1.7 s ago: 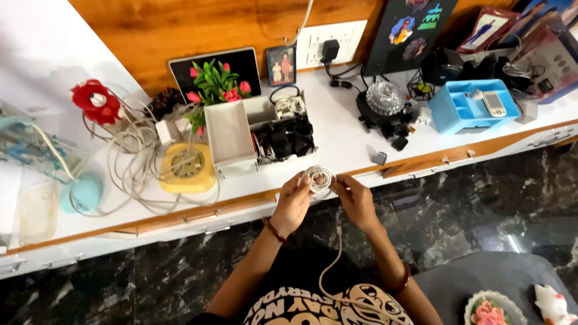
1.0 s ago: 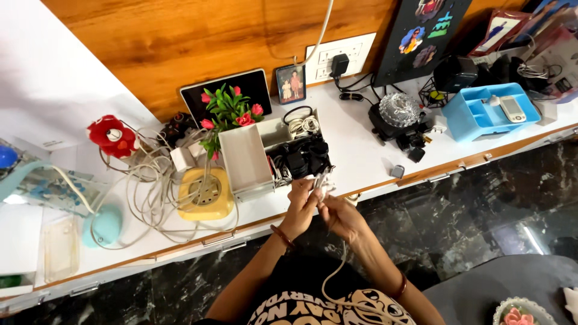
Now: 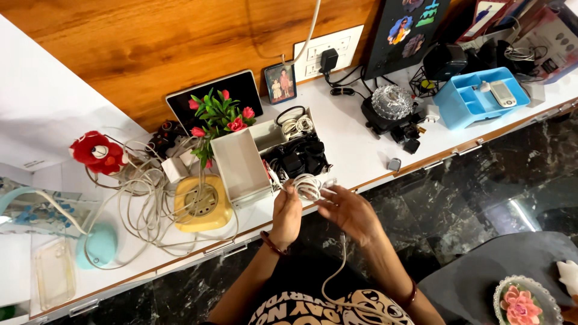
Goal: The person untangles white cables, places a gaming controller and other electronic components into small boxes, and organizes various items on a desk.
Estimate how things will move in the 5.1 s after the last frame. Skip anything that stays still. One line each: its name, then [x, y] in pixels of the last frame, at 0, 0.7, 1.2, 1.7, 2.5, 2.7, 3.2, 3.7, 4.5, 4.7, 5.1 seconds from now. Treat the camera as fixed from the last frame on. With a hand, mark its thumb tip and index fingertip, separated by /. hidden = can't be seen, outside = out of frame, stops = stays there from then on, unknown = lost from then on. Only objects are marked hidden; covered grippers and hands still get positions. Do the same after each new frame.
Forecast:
coiled white cable: [306, 187] [306, 187] [303, 176] [305, 171] [305, 180] [304, 179] [296, 177] [274, 144] hidden hidden hidden
left hand: [290, 187]/[306, 182] [298, 181]/[304, 182] [295, 178]/[304, 156] [296, 172]/[306, 157] [302, 174]/[311, 156] [301, 171]/[307, 155] [295, 172]/[298, 161] [276, 136]/[280, 132] [275, 135]/[275, 133] [273, 134]/[274, 131] [274, 124]/[274, 122]
right hand: [340, 187]/[326, 188] [316, 195]/[315, 172] [306, 180]/[302, 174] [309, 177]/[316, 155] [313, 181]/[308, 163] [311, 180]/[309, 159] [307, 178]/[302, 158] [306, 160]/[309, 141] [329, 176]/[338, 160] [331, 177]/[340, 161] [333, 178]/[342, 163]

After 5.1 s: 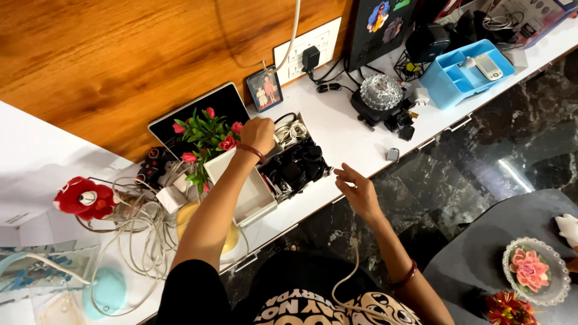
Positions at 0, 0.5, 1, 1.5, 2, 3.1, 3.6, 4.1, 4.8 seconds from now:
left hand: [268, 134]/[267, 131] [296, 116]/[297, 116] [293, 127]/[292, 131] [296, 124]/[296, 122] [299, 128]/[302, 106] [295, 127]/[297, 103] [292, 135]/[290, 119] [288, 134]/[293, 130] [288, 134]/[289, 132]
right hand: [338, 181]/[344, 163] [342, 181]/[347, 163] [343, 180]/[349, 162] [306, 142]/[306, 128] [303, 138]/[302, 127] [302, 132]/[302, 125] [299, 134]/[300, 132] [299, 133]/[302, 127] [307, 138]/[307, 135]

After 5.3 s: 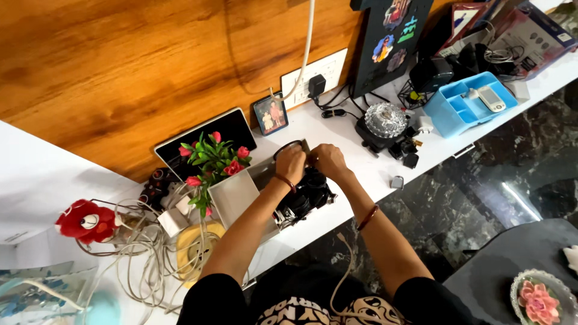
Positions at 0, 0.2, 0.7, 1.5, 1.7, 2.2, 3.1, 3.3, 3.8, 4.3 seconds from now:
off-white charging cable: [336, 289] [336, 289] [336, 289] outside outside [550, 316] [427, 309] [445, 303] [426, 323] outside
left hand: [302, 161]/[301, 162] [303, 160]/[304, 159] [282, 163]/[288, 153] [375, 320]/[385, 323] [372, 311]/[382, 311] [433, 287]/[450, 241] [424, 323]/outside [427, 306]/[441, 310] [400, 271]/[397, 257] [387, 293]/[386, 280]
right hand: [312, 162]/[309, 160] [315, 161]/[311, 159] [330, 167]/[323, 159] outside outside outside [407, 290]/[408, 287] [407, 279]/[397, 279] [412, 313]/[408, 306] [434, 319]/[422, 315]

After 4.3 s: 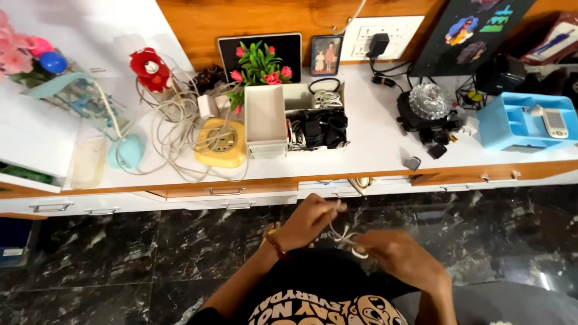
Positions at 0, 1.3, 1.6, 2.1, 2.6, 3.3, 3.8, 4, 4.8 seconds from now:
off-white charging cable: [345, 239] [271, 244] [242, 204] [289, 254] [278, 216] [278, 209] [310, 237] [303, 227] [314, 234]
left hand: [336, 216]/[342, 210] [222, 245]/[229, 252] [211, 209]/[214, 209] [256, 272]/[263, 277] [268, 229]/[269, 231] [274, 231]/[280, 228] [298, 261]/[306, 259] [289, 248]/[301, 243] [299, 255]/[309, 254]
right hand: [363, 247]/[355, 240] [255, 212]/[250, 215] [218, 232]/[225, 234] [273, 245]/[275, 248] [274, 255]/[277, 253] [279, 254]/[280, 253] [309, 236]/[311, 239] [302, 229]/[298, 238] [318, 231]/[316, 234]

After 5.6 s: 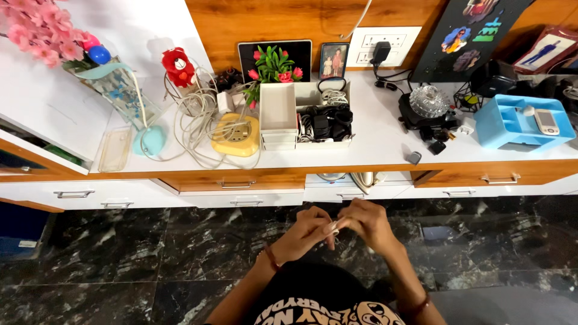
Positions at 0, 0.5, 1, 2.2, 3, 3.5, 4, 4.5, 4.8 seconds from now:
off-white charging cable: [332, 227] [301, 171] [303, 142] [310, 86] [298, 97] [295, 94] [292, 96] [292, 93] [296, 95]
left hand: [330, 231]/[332, 243] [298, 169]/[307, 165] [304, 139]/[307, 149] [310, 89]/[306, 85] [285, 82]/[282, 80] [283, 86]/[281, 82] [288, 84]/[286, 83] [291, 86]/[289, 84] [301, 114]/[299, 115]
right hand: [339, 223]/[341, 219] [307, 202]/[304, 192] [300, 151]/[306, 140] [316, 86]/[315, 81] [295, 96]/[296, 95] [290, 98]/[292, 87] [293, 102]/[293, 97] [292, 105]/[289, 92] [295, 102]/[295, 89]

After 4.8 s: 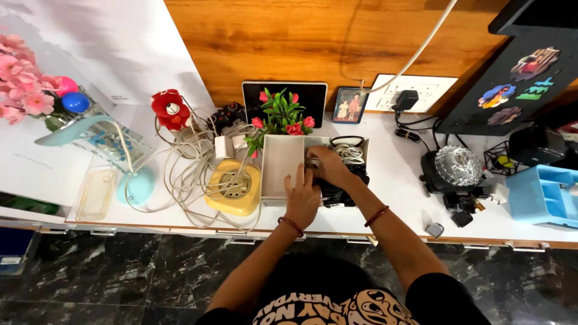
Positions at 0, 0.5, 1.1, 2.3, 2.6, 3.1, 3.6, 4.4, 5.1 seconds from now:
off-white charging cable: [312, 163] [314, 167] [310, 173] [315, 172] [312, 168] [309, 173] [311, 172] [313, 170] [322, 171]
left hand: [316, 192]/[314, 192] [312, 195]/[311, 194] [308, 188]/[306, 188] [305, 181]/[306, 172] [306, 179]/[307, 173] [307, 179]/[307, 175] [307, 180]/[308, 180] [310, 189]/[308, 182] [312, 164]/[311, 164]
right hand: [310, 170]/[311, 157] [314, 173]/[316, 159] [313, 173]/[312, 165] [317, 164]/[314, 163] [317, 170]/[310, 163] [312, 167]/[311, 167] [311, 171]/[311, 168] [317, 165]/[314, 157] [322, 166]/[326, 163]

